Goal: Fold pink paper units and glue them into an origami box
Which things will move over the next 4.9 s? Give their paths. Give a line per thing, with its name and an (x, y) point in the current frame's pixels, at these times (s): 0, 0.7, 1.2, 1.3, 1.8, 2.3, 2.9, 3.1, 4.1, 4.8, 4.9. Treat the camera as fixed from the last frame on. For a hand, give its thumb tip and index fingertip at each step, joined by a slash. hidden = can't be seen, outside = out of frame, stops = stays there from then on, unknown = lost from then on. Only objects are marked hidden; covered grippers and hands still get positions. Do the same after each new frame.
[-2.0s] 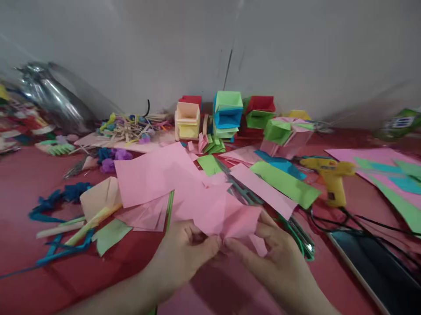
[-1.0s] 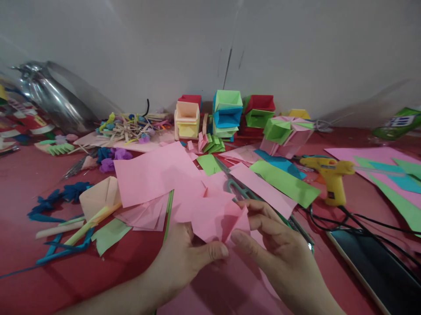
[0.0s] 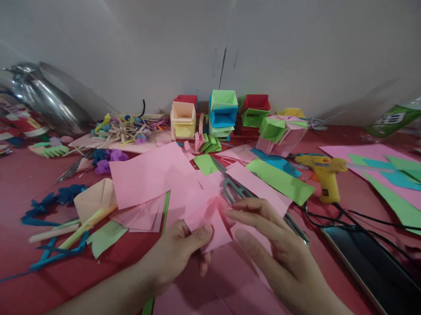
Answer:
small folded pink paper: (210, 224) (222, 230) (222, 240) (222, 241) (217, 233) (216, 234) (212, 236) (211, 239) (218, 231) (213, 241) (213, 241)
left hand: (214, 222)/(210, 259) (205, 215)/(207, 234) (216, 228)/(204, 248) (219, 234)/(202, 249) (213, 225)/(190, 242) (219, 238)/(213, 245) (224, 250)/(219, 238) (225, 249)/(218, 252) (211, 227)/(199, 241) (217, 236)/(187, 240) (218, 237)/(190, 244)
right hand: (238, 233)/(224, 215) (240, 226)/(243, 233) (234, 222)/(237, 237) (233, 223)/(238, 240) (230, 236)/(234, 239) (230, 233)/(236, 243) (224, 242)/(235, 253) (223, 245)/(237, 259) (233, 227)/(244, 240) (226, 238)/(240, 250) (226, 239)/(238, 250)

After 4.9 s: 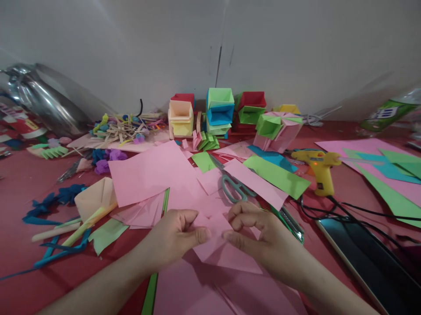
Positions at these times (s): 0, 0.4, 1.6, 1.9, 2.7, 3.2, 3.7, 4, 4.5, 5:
small folded pink paper: (212, 234) (211, 242) (217, 231) (214, 228) (215, 214) (209, 222) (212, 229) (214, 227) (209, 237) (208, 244)
left hand: (216, 230)/(190, 237) (211, 219)/(201, 245) (212, 233)/(195, 245) (202, 223)/(197, 235) (212, 218)/(215, 221) (199, 206)/(196, 221) (210, 217)/(212, 227) (198, 223)/(221, 227) (201, 223)/(206, 223) (201, 262)/(206, 245)
right hand: (223, 231)/(236, 242) (224, 238)/(241, 252) (222, 231)/(242, 242) (225, 223)/(241, 238) (219, 224)/(212, 211) (216, 233)/(231, 248) (218, 234)/(229, 241) (237, 227)/(218, 226) (231, 237)/(212, 244) (212, 261)/(214, 253)

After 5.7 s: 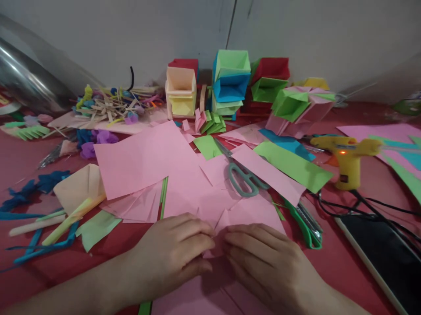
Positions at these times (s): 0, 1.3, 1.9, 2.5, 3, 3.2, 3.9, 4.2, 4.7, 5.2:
small folded pink paper: (216, 229) (214, 227) (213, 230) (212, 232) (213, 234) (214, 240) (218, 233) (219, 233) (221, 264) (215, 272)
left hand: (216, 269)/(212, 253) (211, 254)/(208, 251) (200, 232)/(199, 240) (205, 232)/(197, 239) (202, 230)/(199, 223) (201, 231)/(207, 239) (208, 268)/(217, 242) (212, 280)/(220, 241) (221, 255)/(218, 249) (217, 256)/(220, 250)
right hand: (230, 253)/(223, 257) (235, 239)/(223, 245) (227, 231)/(226, 241) (228, 234)/(224, 236) (230, 231)/(229, 233) (235, 232)/(223, 241) (226, 261)/(224, 255) (230, 247)/(224, 256) (230, 250)/(223, 254) (246, 264)/(210, 265)

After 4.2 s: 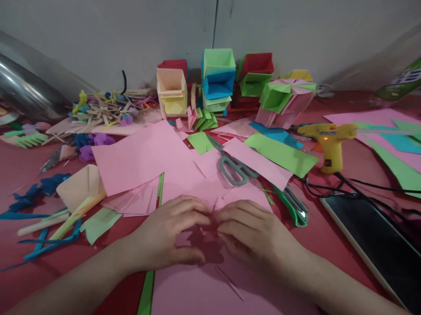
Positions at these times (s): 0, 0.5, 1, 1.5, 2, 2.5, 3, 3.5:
small folded pink paper: (213, 219) (214, 243) (208, 248) (218, 235) (211, 234) (219, 234) (215, 186) (203, 132)
left hand: (208, 259)/(215, 225) (213, 235)/(212, 231) (210, 236)/(213, 230) (207, 226)/(214, 234) (208, 239)/(219, 233) (217, 230)/(215, 243) (211, 179)/(207, 193) (201, 124)/(188, 134)
right hand: (223, 229)/(219, 238) (222, 230)/(215, 234) (236, 240)/(201, 239) (238, 245)/(206, 234) (223, 238)/(212, 240) (228, 232)/(223, 247) (227, 178)/(220, 185) (242, 162)/(235, 169)

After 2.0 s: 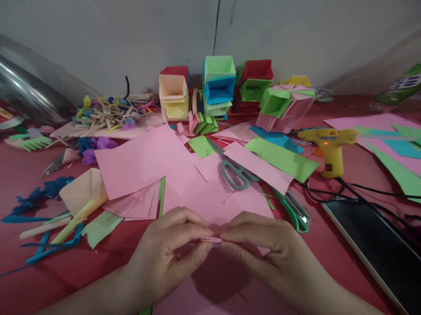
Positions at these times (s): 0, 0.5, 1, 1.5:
small folded pink paper: (212, 240) (220, 240) (216, 191) (204, 137)
left hand: (209, 244)/(220, 238) (218, 235)/(216, 249) (212, 185)/(208, 198) (202, 130)/(189, 139)
right hand: (224, 243)/(213, 246) (229, 238)/(224, 253) (228, 183)/(221, 190) (242, 167)/(235, 174)

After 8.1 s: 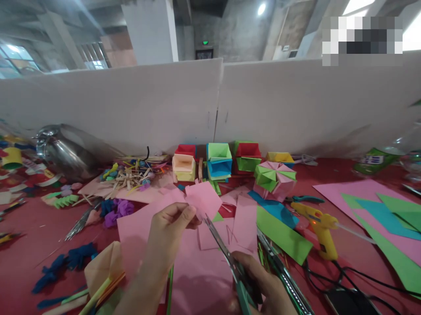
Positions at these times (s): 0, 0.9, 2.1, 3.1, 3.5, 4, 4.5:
small folded pink paper: (204, 200) (215, 210) (220, 217) (223, 217) (216, 217) (224, 241) (238, 243)
gray-green handled scissors: (234, 265) (236, 269) (237, 272) (244, 267) (243, 260) (260, 302) (260, 302)
left hand: (198, 206)/(198, 214) (207, 215)/(209, 223) (213, 221)/(213, 230) (214, 220)/(215, 230) (208, 217)/(206, 228) (217, 234)/(222, 240) (228, 231)/(224, 246)
right hand: (221, 299)/(223, 265) (223, 292)/(226, 264) (224, 290)/(228, 262) (232, 277)/(235, 254) (248, 263)/(242, 250) (254, 253)/(245, 238) (249, 223)/(246, 241)

